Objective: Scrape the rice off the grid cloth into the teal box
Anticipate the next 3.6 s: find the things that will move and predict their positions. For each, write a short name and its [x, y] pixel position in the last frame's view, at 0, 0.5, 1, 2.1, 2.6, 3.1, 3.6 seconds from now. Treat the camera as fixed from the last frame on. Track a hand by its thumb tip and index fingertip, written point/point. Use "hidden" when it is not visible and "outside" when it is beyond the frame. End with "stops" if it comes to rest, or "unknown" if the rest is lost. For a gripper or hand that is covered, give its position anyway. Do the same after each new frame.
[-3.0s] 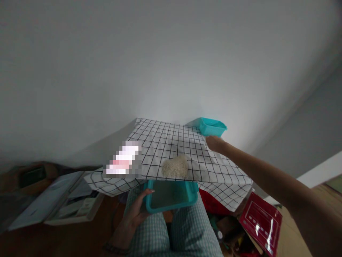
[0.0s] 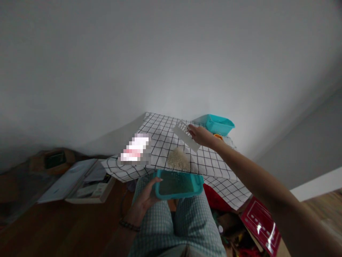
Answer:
teal plastic box: [178, 184] [179, 184] hidden [182, 186] stops
white slotted scraper: [186, 136] [177, 158] [182, 151] [183, 165] [190, 154] [212, 152] [203, 166]
pile of white rice: [178, 159] [184, 165] [185, 167] [178, 187] stops
right hand: [190, 132]/[189, 129] [191, 158]/[179, 160] [197, 151]/[186, 153] [197, 172]/[188, 167] [200, 160]/[193, 156] [219, 144]/[215, 143] [210, 156]/[209, 158]

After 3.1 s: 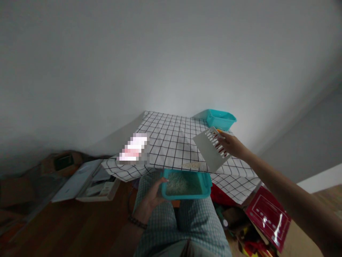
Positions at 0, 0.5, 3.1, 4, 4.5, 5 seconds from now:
teal plastic box: [186, 184] [185, 185] [187, 182] [193, 111] stops
white slotted scraper: [212, 148] [203, 163] [257, 169] hidden hidden [202, 123]
pile of white rice: [179, 186] [178, 186] [183, 185] [190, 129] [193, 110] [191, 110]
left hand: [169, 181]/[172, 179] [168, 181]/[171, 179] [164, 179]/[164, 175] [185, 103]/[184, 108] [187, 100]/[187, 102] [184, 101]/[180, 101]
right hand: [218, 140]/[215, 139] [209, 152]/[209, 155] [268, 174]/[258, 169] unknown

